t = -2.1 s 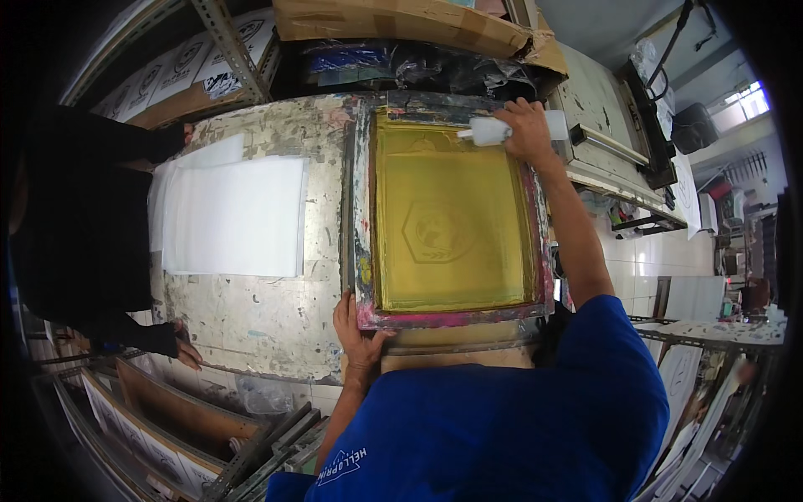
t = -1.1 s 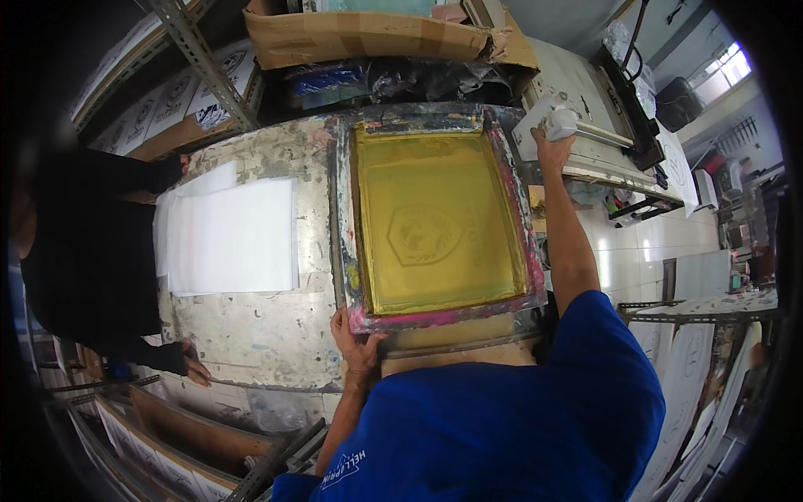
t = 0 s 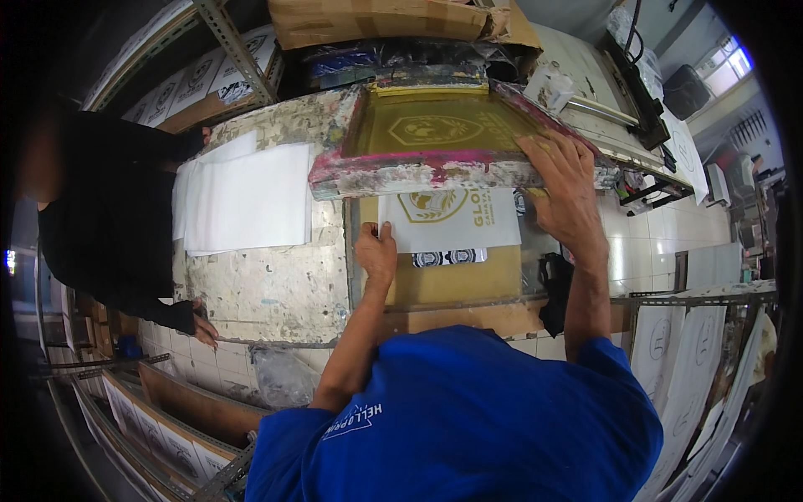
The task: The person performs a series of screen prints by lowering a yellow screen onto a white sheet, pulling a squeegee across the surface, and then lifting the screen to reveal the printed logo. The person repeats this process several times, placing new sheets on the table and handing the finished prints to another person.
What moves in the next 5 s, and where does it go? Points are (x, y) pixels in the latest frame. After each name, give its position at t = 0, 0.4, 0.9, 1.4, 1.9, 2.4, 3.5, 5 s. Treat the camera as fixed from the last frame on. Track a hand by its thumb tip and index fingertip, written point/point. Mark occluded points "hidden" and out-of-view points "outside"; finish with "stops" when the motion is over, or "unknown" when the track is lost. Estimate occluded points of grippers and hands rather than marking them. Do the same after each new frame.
yellow printing screen with frame: (445, 132) (442, 137) (443, 155) (437, 172) stops
dark squeegee: (430, 78) (430, 78) (430, 78) (430, 78) (421, 87) (431, 118) (424, 102) (427, 101)
white sheet: (449, 211) (401, 215) (291, 220) (141, 336) stops
left hand: (387, 224)/(378, 230) (330, 219)/(330, 224) (237, 262)/(213, 270) (392, 283)/(352, 254) (400, 292)/(360, 264) stops
right hand: (533, 188)/(523, 136) (534, 207)/(522, 154) (528, 237)/(516, 191) (492, 237)/(482, 178) (438, 92)/(426, 77) (445, 129)/(431, 119) (440, 112)/(427, 101) (442, 113)/(430, 100)

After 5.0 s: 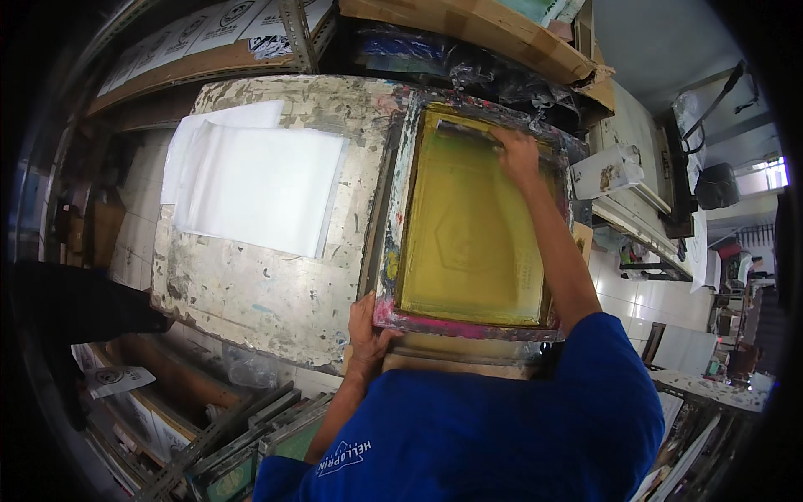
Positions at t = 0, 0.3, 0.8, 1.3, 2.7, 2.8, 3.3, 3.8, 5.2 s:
yellow printing screen with frame: (478, 217) (476, 217) (480, 219) (480, 216) (479, 219) (479, 222) (504, 219) (507, 154) (511, 147)
dark squeegee: (496, 138) (493, 142) (495, 131) (492, 141) (500, 177) (497, 216) (537, 314) (592, 150) (594, 139)
white sheet: (265, 188) (265, 188) (265, 188) (265, 188) (265, 188) (265, 188) (265, 188) (259, 184) (326, 207)
left hand: (406, 331)/(373, 292) (407, 331)/(371, 291) (406, 332)/(372, 291) (405, 330)/(371, 291) (402, 326)/(371, 289) (403, 324)/(370, 288) (413, 295)/(364, 248) (315, 236)/(306, 226) (383, 262)/(378, 244)
right hand: (499, 148)/(491, 130) (497, 150)/(488, 132) (496, 136)/(488, 117) (496, 149)/(486, 130) (492, 180)/(486, 162) (492, 219)/(483, 200) (506, 308)/(538, 261) (587, 188)/(612, 127) (595, 180)/(614, 116)

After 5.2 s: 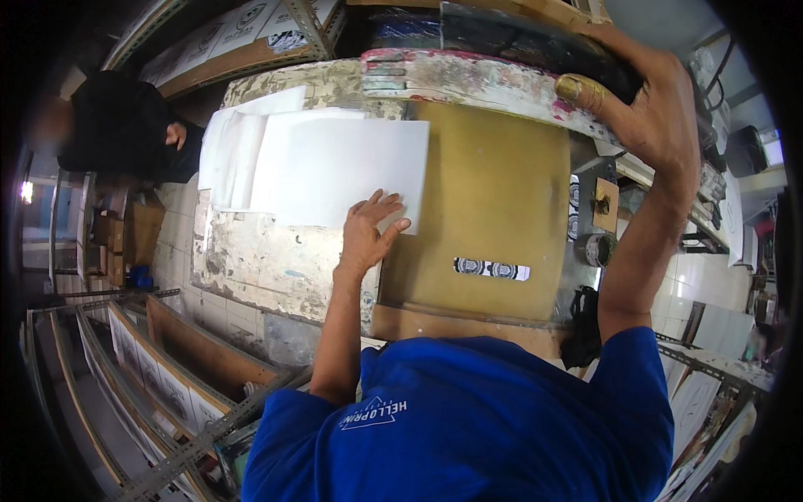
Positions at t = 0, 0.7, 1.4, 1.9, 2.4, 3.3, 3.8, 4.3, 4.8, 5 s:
yellow printing screen with frame: (483, 78) (533, 89) (531, 91) (528, 83) (528, 86) (535, 86) (533, 83) (529, 84) (529, 84) (527, 98)
dark squeegee: (540, 45) (530, 44) (518, 46) (517, 46) (515, 46) (499, 37) hidden hidden hidden (496, 52)
white sheet: (348, 173) (493, 189) (496, 203) stops
left hand: (406, 221)/(400, 205) (514, 244)/(527, 230) (504, 244)/(516, 230) (426, 217)/(420, 181) (424, 210)/(421, 200) (501, 238)/(500, 196) (501, 245)/(501, 205) (497, 251)/(501, 205) (497, 252)/(503, 207) (500, 237)/(491, 185)
right hand: (569, 94)/(577, 35) (555, 77)/(574, 45) (556, 72)/(561, 37) (556, 72)/(569, 33) (557, 77)/(566, 39) (559, 61)/(560, 26) (556, 62)/(571, 24) (553, 61)/(567, 30) (549, 62)/(568, 32) (549, 83)/(563, 51)

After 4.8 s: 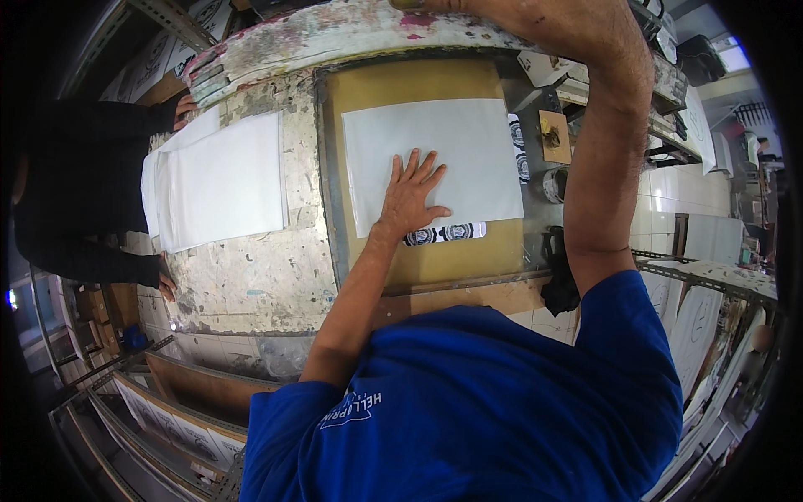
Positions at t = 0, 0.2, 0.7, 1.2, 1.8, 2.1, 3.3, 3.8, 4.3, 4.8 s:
yellow printing screen with frame: (399, 29) (398, 46) (426, 137) (428, 139) (427, 141) (428, 139) (407, 38) (400, 33) (389, 28) (343, 34)
dark squeegee: hidden (345, 9) (451, 198) (445, 209) (434, 82) (434, 87) outside outside outside outside
white sheet: (433, 164) (432, 165) hidden hidden hidden hidden (431, 167) (428, 168) (405, 173) (262, 221)
left hand: (449, 214)/(443, 166) (443, 199)/(418, 148) (379, 262)/(327, 224) (387, 264)/(346, 237) (390, 269)/(348, 238) (390, 270)/(347, 241) (373, 213)/(350, 210) (370, 212)/(349, 206) (337, 194)/(330, 188) (214, 274)/(205, 282)
right hand: outside (412, 19)/outside (442, 205)/(436, 174) (442, 222)/(422, 188) (429, 92)/(414, 63) (430, 93)/(412, 73) (424, 13)/outside (421, 15)/outside (416, 12)/outside (422, 11)/outside

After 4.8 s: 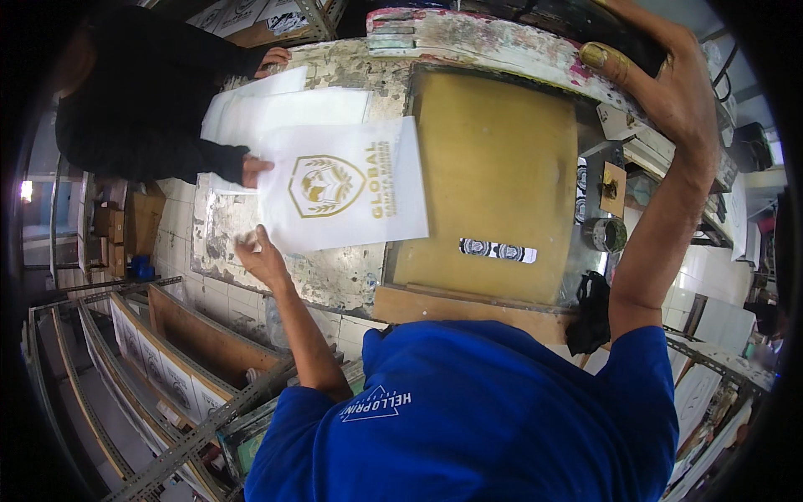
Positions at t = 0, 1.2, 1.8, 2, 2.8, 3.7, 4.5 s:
yellow printing screen with frame: (502, 44) (503, 39) (502, 39) (515, 46) (554, 58) (534, 53) (526, 47)
white sheet: (343, 184) (143, 321) (143, 321) (143, 321) (143, 321) (143, 321) hidden
white sheet: (295, 113) (295, 142) (350, 151) (408, 180) (504, 179) (509, 181) (476, 180)
left hand: (260, 225)/(247, 230) (348, 193)/(343, 188) (411, 202)/(404, 188) (431, 213)/(428, 186) (524, 220)/(531, 189) (444, 207)/(437, 176) (388, 207)/(402, 185)

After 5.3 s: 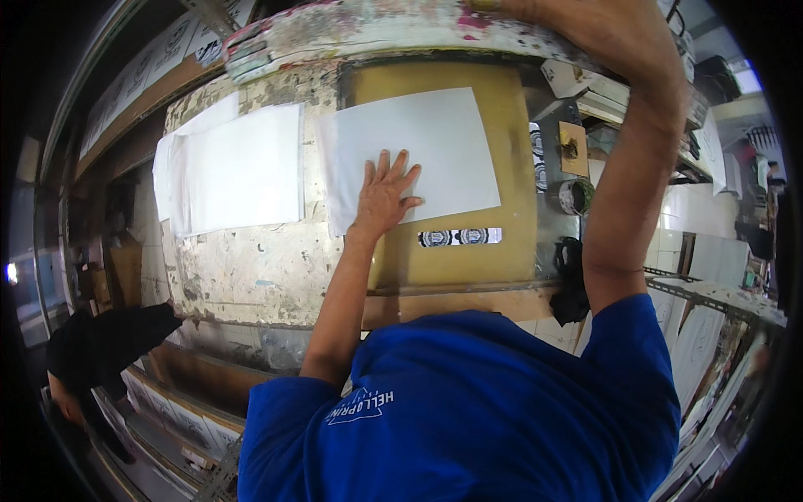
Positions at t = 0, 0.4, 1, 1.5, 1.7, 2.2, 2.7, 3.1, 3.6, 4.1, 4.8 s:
yellow printing screen with frame: (433, 25) (452, 25) (449, 27) (446, 29) (445, 30) (448, 58) (448, 139) (431, 114) (426, 103) (424, 97) (436, 94)
dark squeegee: hidden hidden hidden hidden hidden hidden (476, 188) (458, 133) (441, 59) (441, 53) (438, 46)
white sheet: (412, 159) (455, 159) (455, 167) stops
left hand: (418, 199)/(414, 165) (466, 204)/(467, 170) (469, 215)/(470, 180) (469, 215)/(469, 176) (465, 214)/(461, 172) (415, 187)/(352, 136) (391, 257)/(342, 215) (388, 208)/(314, 158) unknown
right hand: (457, 20)/outside outside (469, 2)/outside (472, 5)/outside (471, 5)/outside (495, 50)/outside (472, 200)/(469, 160) (489, 150)/(487, 105) (495, 61)/(493, 16) (497, 53)/(490, 10) (486, 47)/(493, 5)

